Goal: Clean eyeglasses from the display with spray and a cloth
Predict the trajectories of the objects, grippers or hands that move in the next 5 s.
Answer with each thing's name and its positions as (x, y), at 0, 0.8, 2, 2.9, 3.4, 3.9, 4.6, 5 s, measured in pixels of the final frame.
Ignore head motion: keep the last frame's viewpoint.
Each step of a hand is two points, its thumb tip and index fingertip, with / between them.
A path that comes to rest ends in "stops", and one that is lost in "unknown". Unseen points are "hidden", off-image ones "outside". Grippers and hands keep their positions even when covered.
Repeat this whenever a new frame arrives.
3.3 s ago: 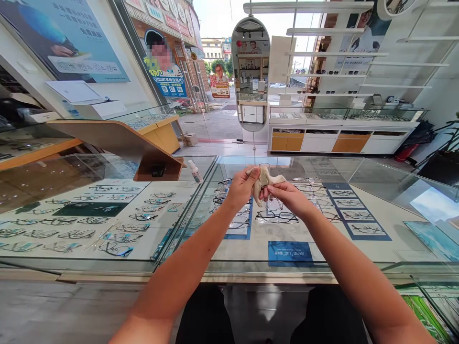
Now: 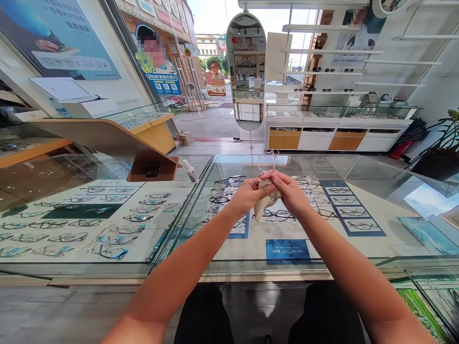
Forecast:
clear-framed eyeglasses: (268, 172) (274, 170) (271, 170) (273, 170) (274, 170) (274, 170) (290, 160) (280, 168)
beige cleaning cloth: (265, 200) (270, 192) (264, 194) (270, 195) (266, 195) (266, 195) (267, 185) (273, 196)
left hand: (277, 188)/(275, 190) (281, 189)/(280, 186) (269, 176)/(270, 186) (279, 194)/(278, 188) (275, 182)/(275, 184) (269, 175)/(271, 186) (261, 169)/(264, 178) (277, 183)/(284, 176)
right hand: (272, 175)/(262, 180) (278, 169)/(271, 176) (272, 174)/(259, 174) (276, 173)/(270, 177) (273, 174)/(265, 176) (272, 176)/(262, 175) (293, 160)/(286, 162) (277, 170)/(272, 167)

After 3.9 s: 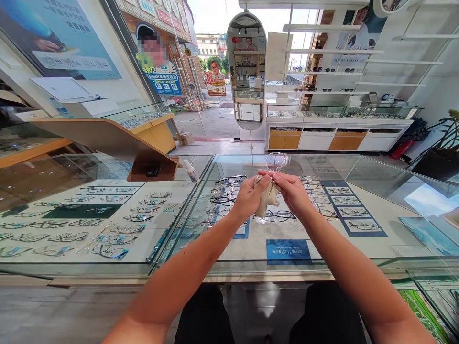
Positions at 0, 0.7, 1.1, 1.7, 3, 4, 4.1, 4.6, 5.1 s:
clear-framed eyeglasses: (275, 170) (291, 160) (281, 168) (296, 159) (282, 171) (266, 165) stops
beige cleaning cloth: (267, 195) (267, 185) (274, 196) (272, 197) (165, 224) stops
left hand: (270, 175)/(271, 186) (262, 169)/(265, 178) (278, 184)/(284, 176) (264, 177)/(272, 181) (277, 184)/(276, 150) (262, 172)/(241, 155) (262, 173)/(241, 155) (263, 174)/(243, 156) (262, 173)/(245, 155)
right hand: (273, 176)/(263, 175) (294, 160)/(287, 162) (278, 170)/(273, 167) (296, 159)/(288, 161) (291, 178)/(289, 188) (274, 179)/(292, 154) (274, 178)/(290, 156) (277, 176)/(289, 156) (278, 174)/(291, 156)

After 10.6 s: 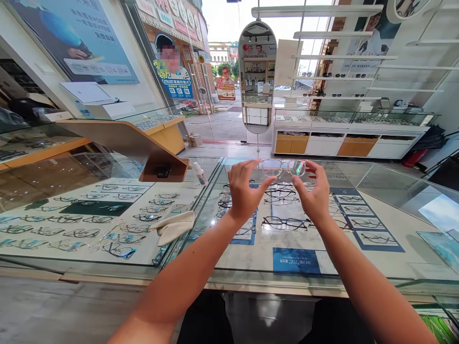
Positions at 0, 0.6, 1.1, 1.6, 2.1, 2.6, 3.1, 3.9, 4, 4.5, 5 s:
clear-framed eyeglasses: (283, 168) (283, 166) (281, 166) (282, 166) (284, 167) (282, 169) (283, 169) (286, 172) (286, 172) (281, 180) (282, 180)
left hand: (276, 177)/(262, 161) (274, 176)/(261, 161) (272, 175)/(258, 159) (272, 175)/(256, 157) (273, 177)/(258, 158) (274, 177)/(258, 159) (274, 178)/(259, 160) (277, 180)/(264, 159) (277, 180)/(265, 160) (284, 189)/(275, 166) (279, 185)/(271, 165)
right hand: (294, 177)/(303, 163) (294, 177)/(307, 161) (293, 177)/(305, 161) (318, 172)/(312, 161) (316, 173)/(308, 164) (315, 169)/(307, 165) (315, 168)/(308, 165) (314, 166)/(310, 167) (313, 168)/(310, 165) (292, 182)/(292, 186) (291, 185)/(290, 187)

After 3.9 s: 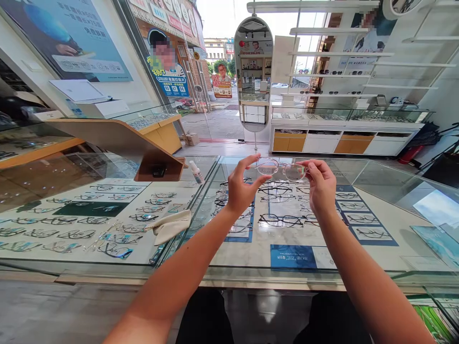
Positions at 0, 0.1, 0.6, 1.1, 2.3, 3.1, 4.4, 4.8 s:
clear-framed eyeglasses: (281, 169) (281, 170) (277, 177) (278, 178) (291, 187) (290, 190) (291, 181) (277, 167)
left hand: (272, 177)/(259, 157) (273, 178)/(260, 158) (279, 186)/(270, 164) (275, 182)/(267, 163) (278, 196)/(277, 199) (281, 205)/(277, 209) (279, 183)/(279, 185) (275, 172)/(272, 172)
right hand: (309, 164)/(305, 165) (308, 165)/(305, 162) (288, 180)/(287, 183) (286, 182)/(286, 185) (309, 163)/(322, 181) (304, 165)/(317, 182) (315, 161)/(324, 179) (281, 179)/(280, 181)

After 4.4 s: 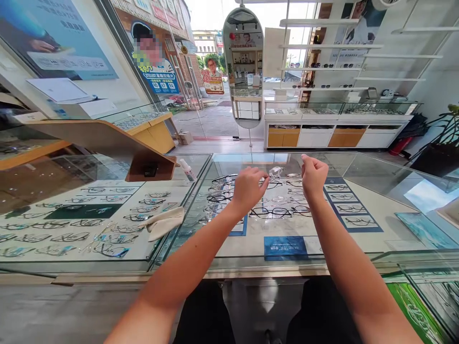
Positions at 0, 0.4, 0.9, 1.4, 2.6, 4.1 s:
clear-framed eyeglasses: (278, 175) (263, 162) (265, 160) (265, 163) (246, 165) (277, 160)
small spray bottle: (187, 170) (187, 170) (187, 170) (187, 170) (187, 170) (175, 160)
left hand: (268, 178)/(268, 179) (260, 166)/(259, 167) (259, 168)/(257, 168) (260, 170)/(259, 171) (242, 157)/(240, 161) (198, 159)/(181, 151)
right hand: (300, 155)/(309, 172) (267, 173)/(267, 175) (289, 159)/(288, 162) (296, 158)/(296, 157) (275, 172)/(277, 175) (272, 172)/(271, 168)

